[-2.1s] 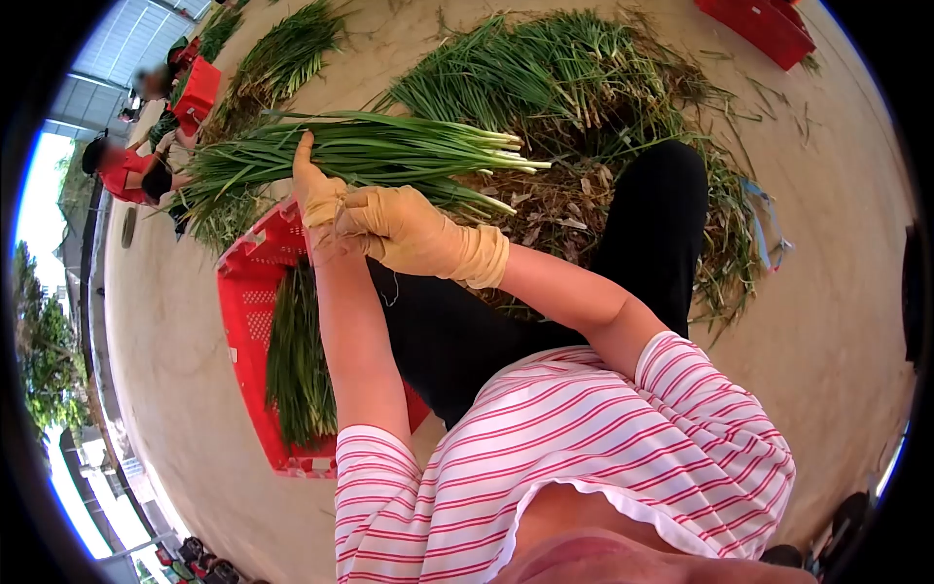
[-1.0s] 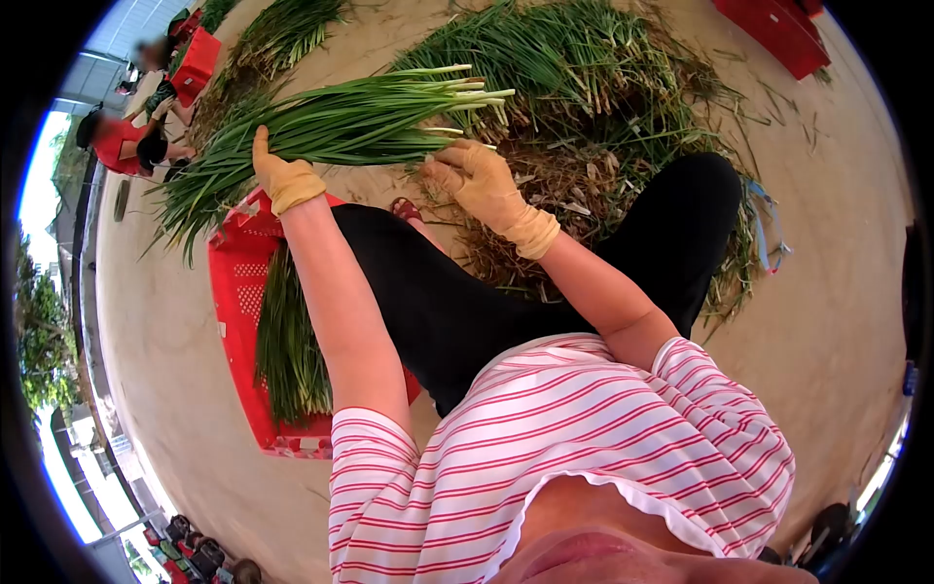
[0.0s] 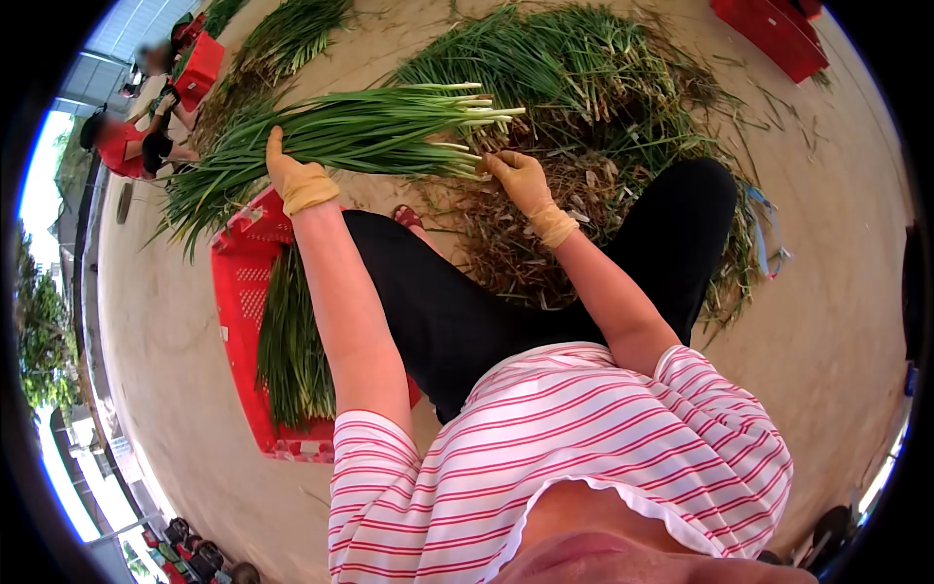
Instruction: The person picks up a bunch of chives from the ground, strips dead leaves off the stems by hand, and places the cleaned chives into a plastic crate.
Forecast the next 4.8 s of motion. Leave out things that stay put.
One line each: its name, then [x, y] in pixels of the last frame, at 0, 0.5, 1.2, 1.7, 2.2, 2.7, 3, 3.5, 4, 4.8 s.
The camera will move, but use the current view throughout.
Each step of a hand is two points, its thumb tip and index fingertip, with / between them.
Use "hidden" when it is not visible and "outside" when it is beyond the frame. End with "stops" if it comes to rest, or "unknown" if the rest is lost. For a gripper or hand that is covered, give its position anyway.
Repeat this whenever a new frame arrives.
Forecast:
bunch of green chives: [343, 134] [343, 132] [340, 135] [344, 132] [343, 131] [343, 132] [531, 84] [573, 147] [539, 138] [527, 165]
left hand: [275, 126]/[283, 119] [274, 126]/[283, 120] [269, 134]/[277, 127] [270, 132]/[278, 123] [272, 133]/[280, 125] [316, 101]/[322, 99] [573, 99]/[534, 72] [502, 206]/[523, 205] [472, 211]/[465, 220] [549, 238]/[554, 240]
right hand: [491, 154]/[487, 168] [454, 153]/[444, 161] [482, 169]/[481, 174] [457, 159]/[443, 166] [487, 165]/[480, 176] [526, 119]/[538, 92] [507, 157]/[525, 119] [586, 130]/[548, 112] [556, 106]/[511, 101] [570, 190]/[546, 183]

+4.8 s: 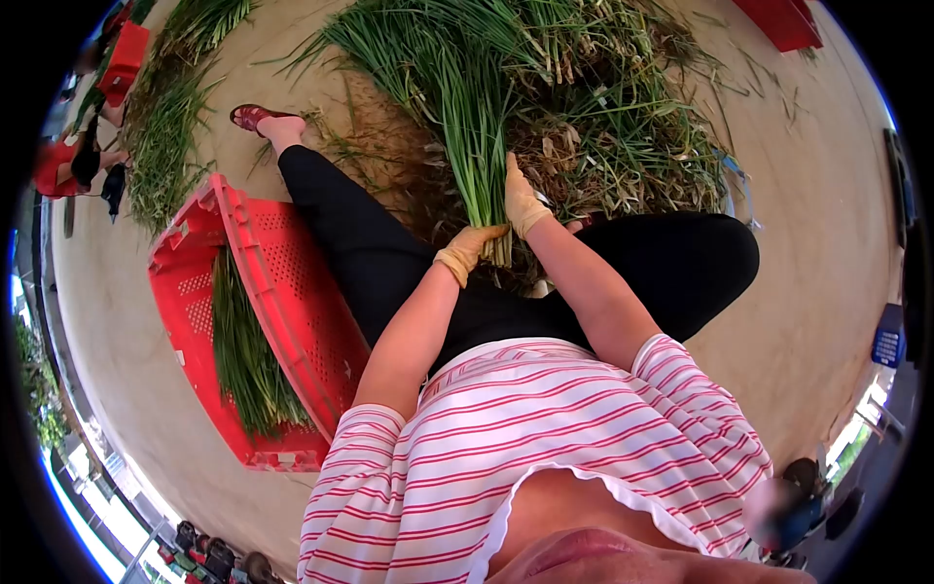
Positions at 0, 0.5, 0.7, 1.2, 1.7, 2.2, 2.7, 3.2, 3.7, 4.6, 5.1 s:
bunch of green chives: [474, 139] [463, 151] [465, 147] [458, 143] [452, 142] [448, 145] [449, 144] [456, 151] [455, 151] [476, 155] [477, 148]
left hand: [502, 224]/[507, 224] [494, 234]/[497, 224] [494, 238]/[498, 224] [473, 215]/[497, 205] [475, 217]/[492, 208] [460, 212]/[476, 205] [462, 209]/[474, 200] [476, 221]/[491, 210] [474, 230]/[490, 210] [483, 273]/[492, 246] [484, 262]/[490, 241]
right hand: [526, 166]/[497, 158] [505, 115]/[503, 107] [464, 149]/[469, 141] [542, 134]/[545, 116] [492, 156]/[496, 152] [479, 210]/[478, 204] [478, 217]/[486, 209] [495, 176]/[509, 170] [512, 145]/[535, 142] [636, 58]/[619, 54] [563, 75]/[551, 81]

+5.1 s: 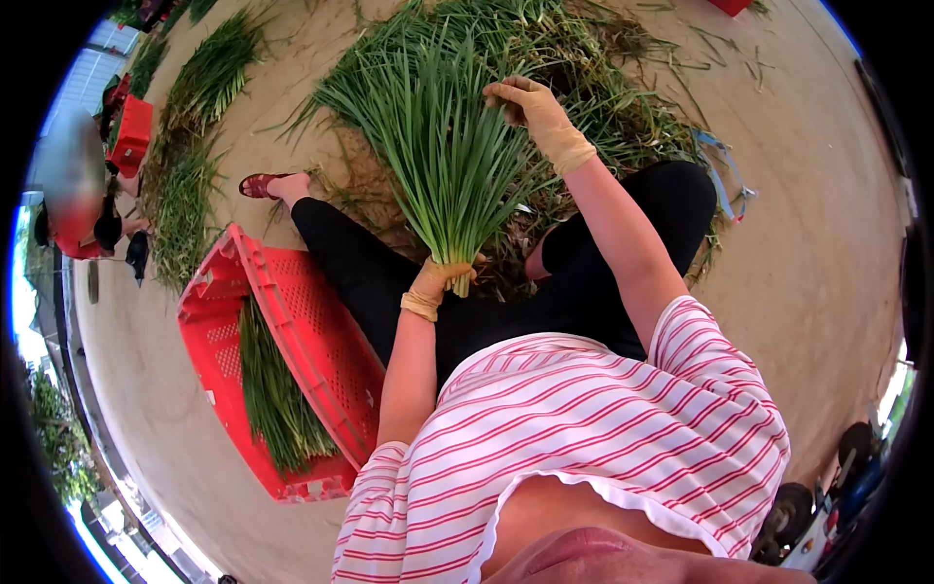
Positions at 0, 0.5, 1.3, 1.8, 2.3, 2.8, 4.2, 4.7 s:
bunch of green chives: [447, 169] [422, 168] [438, 173] [449, 171] [462, 170] [466, 170] [406, 119] [443, 143]
left hand: [470, 268]/[475, 249] [458, 253]/[462, 238] [464, 268]/[470, 247] [470, 267]/[476, 247] [475, 278]/[481, 257] [477, 277]/[483, 256] [424, 204]/[435, 179] [472, 243]/[439, 221]
right hand: [495, 87]/[488, 94] [460, 174]/[449, 172] [479, 107]/[479, 108] [495, 117]/[489, 127] [507, 83]/[497, 93] [524, 79]/[507, 86] [634, 27]/[630, 16] [435, 211]/[434, 203]

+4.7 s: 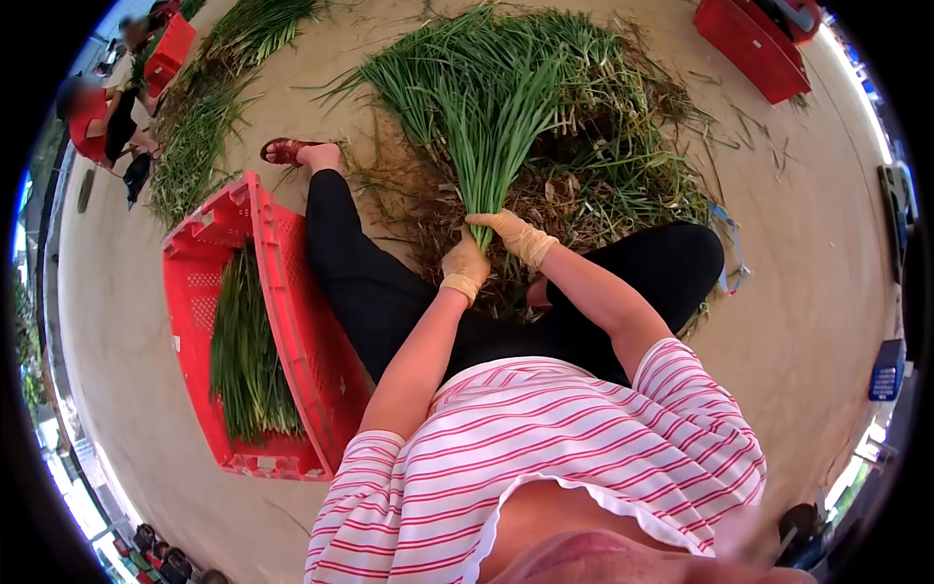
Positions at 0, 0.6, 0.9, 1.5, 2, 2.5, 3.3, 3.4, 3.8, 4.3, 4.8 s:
bunch of green chives: [489, 153] [460, 167] [467, 158] [481, 170] [467, 180] [483, 184] [513, 192] stops
left hand: [489, 256]/[462, 227] [484, 249]/[487, 240] [487, 251]/[488, 237] [501, 252]/[484, 228] [474, 256]/[485, 249] [490, 280]/[494, 262] [500, 292]/[504, 275] stops
right hand: [466, 217]/[463, 208] [472, 235]/[467, 222] [506, 155]/[512, 170] [478, 214]/[471, 203] [504, 238]/[512, 232] [544, 125]/[530, 127] [577, 113]/[557, 96] [577, 110]/[556, 100] [596, 97]/[576, 96] [665, 91]/[644, 80] [677, 92]/[650, 105]

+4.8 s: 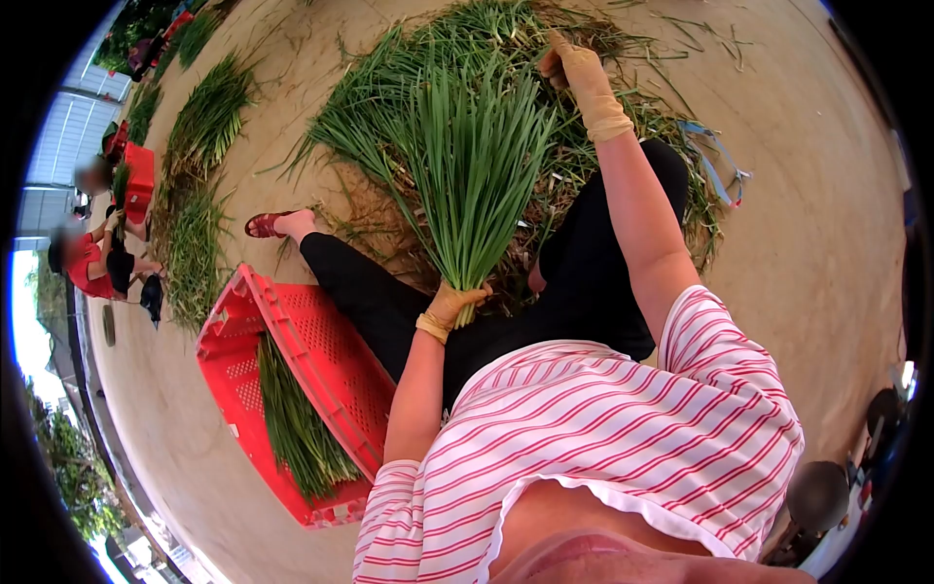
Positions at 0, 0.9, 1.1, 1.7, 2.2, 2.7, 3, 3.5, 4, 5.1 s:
bunch of green chives: [467, 196] [478, 195] [477, 197] [477, 204] [479, 206] [384, 149] [427, 196] [426, 207] [393, 245] [425, 203]
left hand: [486, 292]/[487, 277] [489, 293]/[490, 283] [490, 295]/[490, 283] [492, 296]/[491, 286] [493, 295]/[492, 284] [447, 218]/[449, 208] [486, 246]/[475, 233] [482, 238]/[489, 232] [398, 238]/[400, 215] [472, 261]/[471, 243]
right hand: [562, 31]/[545, 57] [545, 40]/[545, 30] [480, 79]/[485, 54] [465, 100]/[466, 96] [475, 93]/[468, 100] [467, 121]/[490, 100] [453, 233]/[457, 239] [464, 254]/[460, 245] [467, 299]/[456, 282] [451, 111]/[445, 120]

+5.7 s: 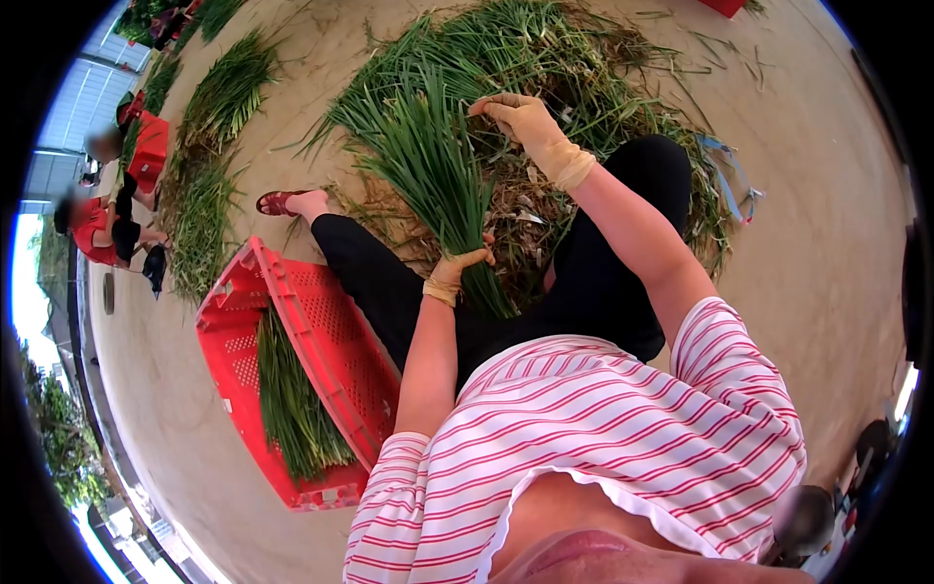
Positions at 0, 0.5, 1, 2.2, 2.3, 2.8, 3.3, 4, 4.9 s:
bunch of green chives: [448, 193] [453, 192] [462, 193] [462, 193] [464, 193] [467, 192] [467, 193] [470, 193] [475, 192]
left hand: [486, 251]/[487, 235] [490, 258]/[492, 242] [495, 260]/[500, 244] stops
right hand: [487, 106]/[475, 111] [474, 119]/[478, 123] [483, 97]/[479, 103] [481, 110]/[481, 109] [483, 108]/[484, 108] [485, 109]/[482, 114] [475, 111]/[467, 115] [475, 117]/[480, 117] [503, 84]/[494, 92]

